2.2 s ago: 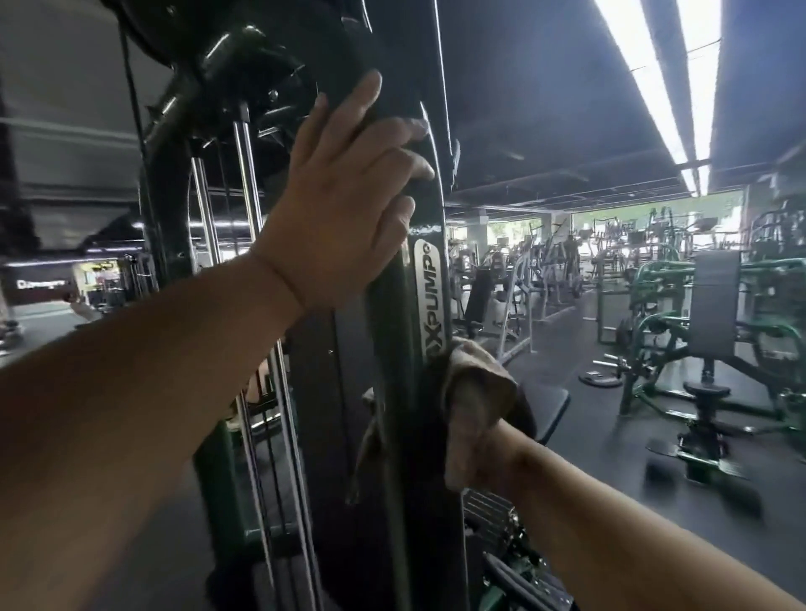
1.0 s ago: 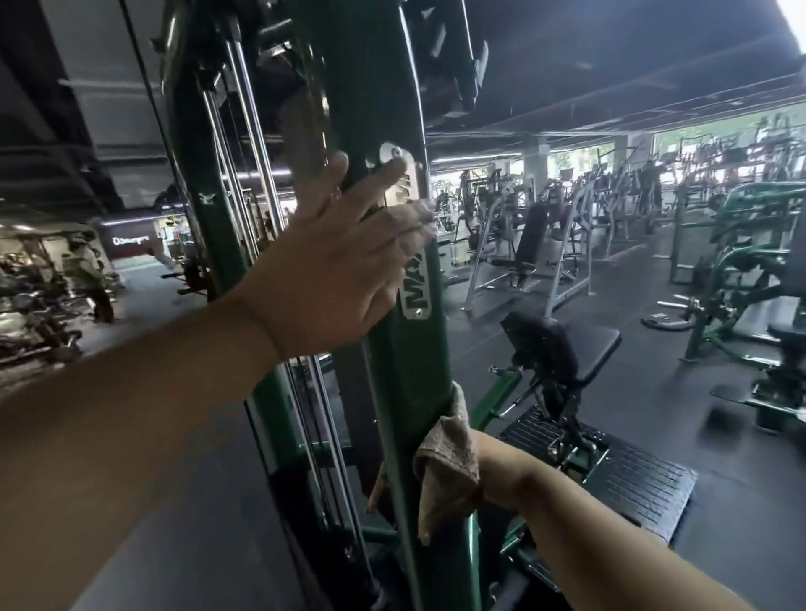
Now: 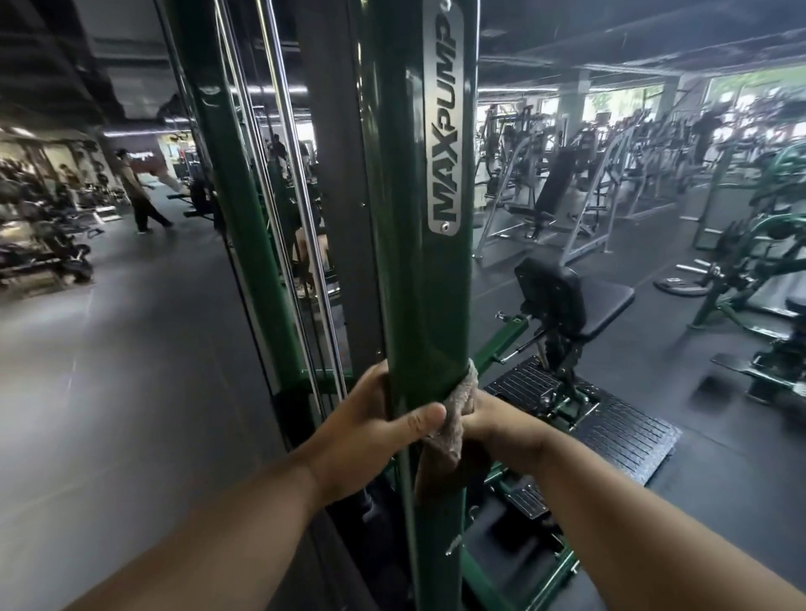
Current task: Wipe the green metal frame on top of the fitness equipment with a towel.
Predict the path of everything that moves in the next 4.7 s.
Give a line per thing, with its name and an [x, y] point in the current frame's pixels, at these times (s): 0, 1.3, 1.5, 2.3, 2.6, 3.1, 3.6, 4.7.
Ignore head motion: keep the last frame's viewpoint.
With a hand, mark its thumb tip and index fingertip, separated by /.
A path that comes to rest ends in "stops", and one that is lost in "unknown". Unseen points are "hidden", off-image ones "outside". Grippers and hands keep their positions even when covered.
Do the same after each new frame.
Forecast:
brownish-gray towel: [447, 426] [473, 499] [474, 523] [451, 427] [411, 444] [419, 337] [440, 451] [439, 532]
left hand: [443, 407]/[449, 376] [386, 446]/[387, 434] [405, 480]/[401, 461] [409, 527]/[401, 486] [391, 464]/[388, 465] [380, 274]/[396, 250] [453, 471]/[438, 422] [409, 526]/[436, 480]
right hand: [428, 432]/[413, 412] [453, 475]/[436, 470] [460, 507]/[458, 491] [438, 459]/[445, 430] [404, 474]/[422, 441] [452, 435]/[453, 376] [474, 492]/[462, 471] [485, 549]/[472, 508]

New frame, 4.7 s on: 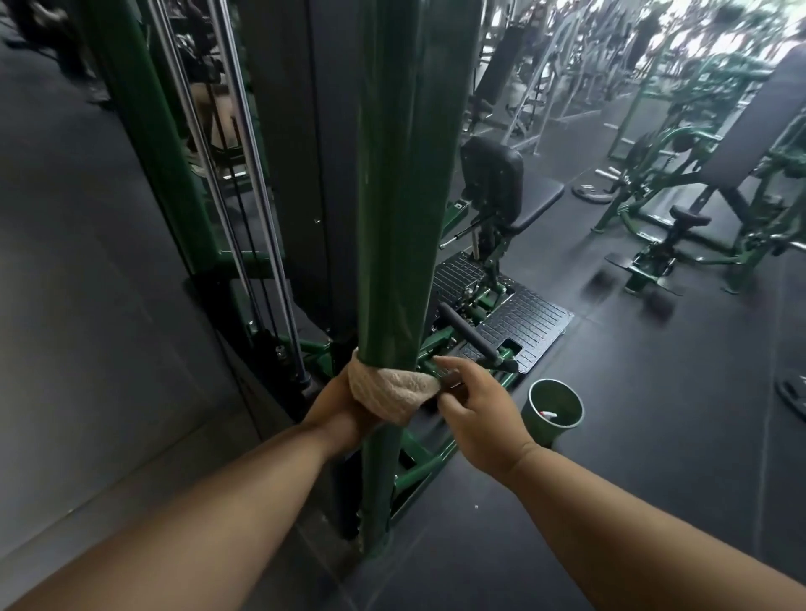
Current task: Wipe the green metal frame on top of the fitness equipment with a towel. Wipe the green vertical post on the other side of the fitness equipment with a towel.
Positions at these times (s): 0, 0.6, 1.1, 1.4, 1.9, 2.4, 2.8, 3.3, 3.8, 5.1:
brownish-gray towel: [393, 389] [408, 399] [400, 394] [397, 410] [393, 423] [392, 445] [396, 439] [395, 421] [404, 421] [417, 408]
left hand: [359, 389]/[388, 345] [398, 398]/[390, 359] [411, 405]/[387, 375] [408, 414]/[385, 393] [407, 427]/[385, 409] [402, 452]/[381, 435] [405, 437]/[375, 426] [401, 414]/[377, 416] [386, 413]/[385, 409] [396, 337]/[366, 334]
right hand: [442, 396]/[429, 364] [458, 392]/[442, 386] [421, 382]/[412, 370] [408, 392]/[413, 385] [406, 409]/[407, 395] [403, 435]/[403, 422] [407, 428]/[404, 415] [414, 415]/[416, 427] [413, 406]/[391, 380] [416, 382]/[376, 373]

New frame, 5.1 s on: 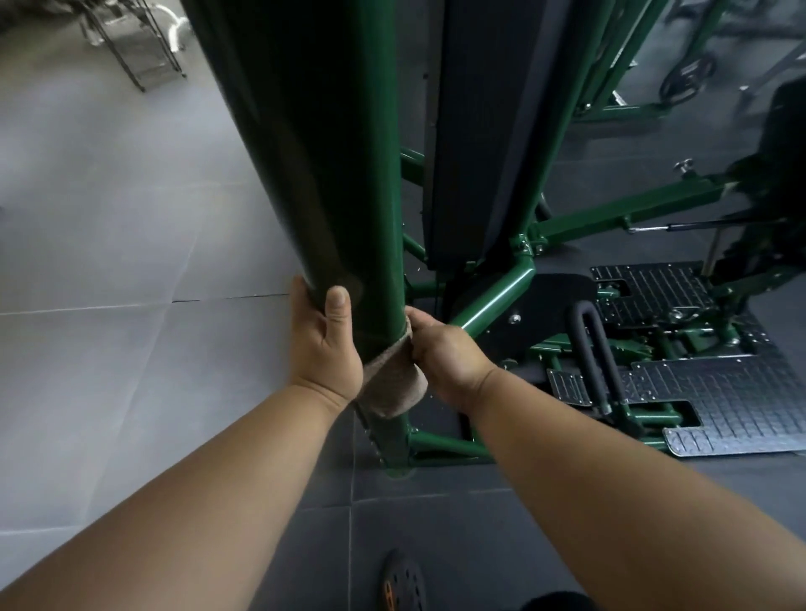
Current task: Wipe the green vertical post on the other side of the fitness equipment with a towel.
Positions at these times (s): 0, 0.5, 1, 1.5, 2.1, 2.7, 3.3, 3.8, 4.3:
brownish-gray towel: [392, 378] [391, 389] [405, 384] [465, 352] [454, 341] [490, 304] [505, 285] [508, 273] [526, 258]
left hand: [335, 278]/[334, 261] [341, 291]/[321, 279] [415, 314]/[323, 302] [407, 312]/[319, 309] [422, 356]/[403, 383] [440, 385]/[411, 334] [456, 383]/[413, 335] [459, 385]/[412, 337] [457, 346]/[414, 345]
right hand: [408, 352]/[377, 317] [389, 402]/[385, 358] [401, 378]/[381, 366] [448, 325]/[450, 329] [452, 323]/[454, 330] [487, 290]/[494, 299] [499, 280]/[512, 287] [511, 284]/[501, 266] [510, 271]/[535, 253]

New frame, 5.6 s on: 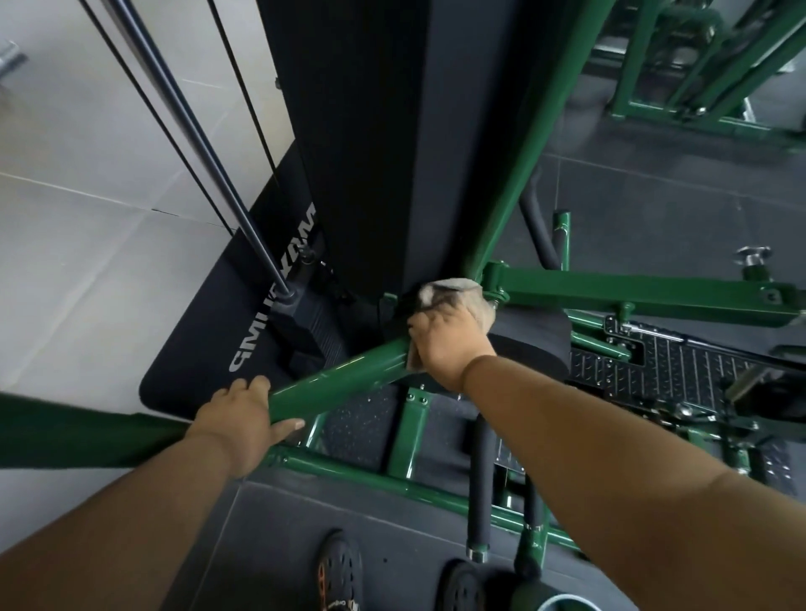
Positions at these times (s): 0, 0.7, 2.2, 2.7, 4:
brownish-gray towel: [453, 306] [439, 316] [399, 364] [276, 415] [231, 439]
left hand: [304, 416]/[265, 394] [305, 416]/[267, 396] [304, 413]/[267, 389] [151, 472]/[167, 471] outside
right hand: [414, 338]/[419, 337] [389, 368]/[387, 322] [374, 343]/[390, 341] [265, 398]/[262, 390] [207, 421]/[230, 427]

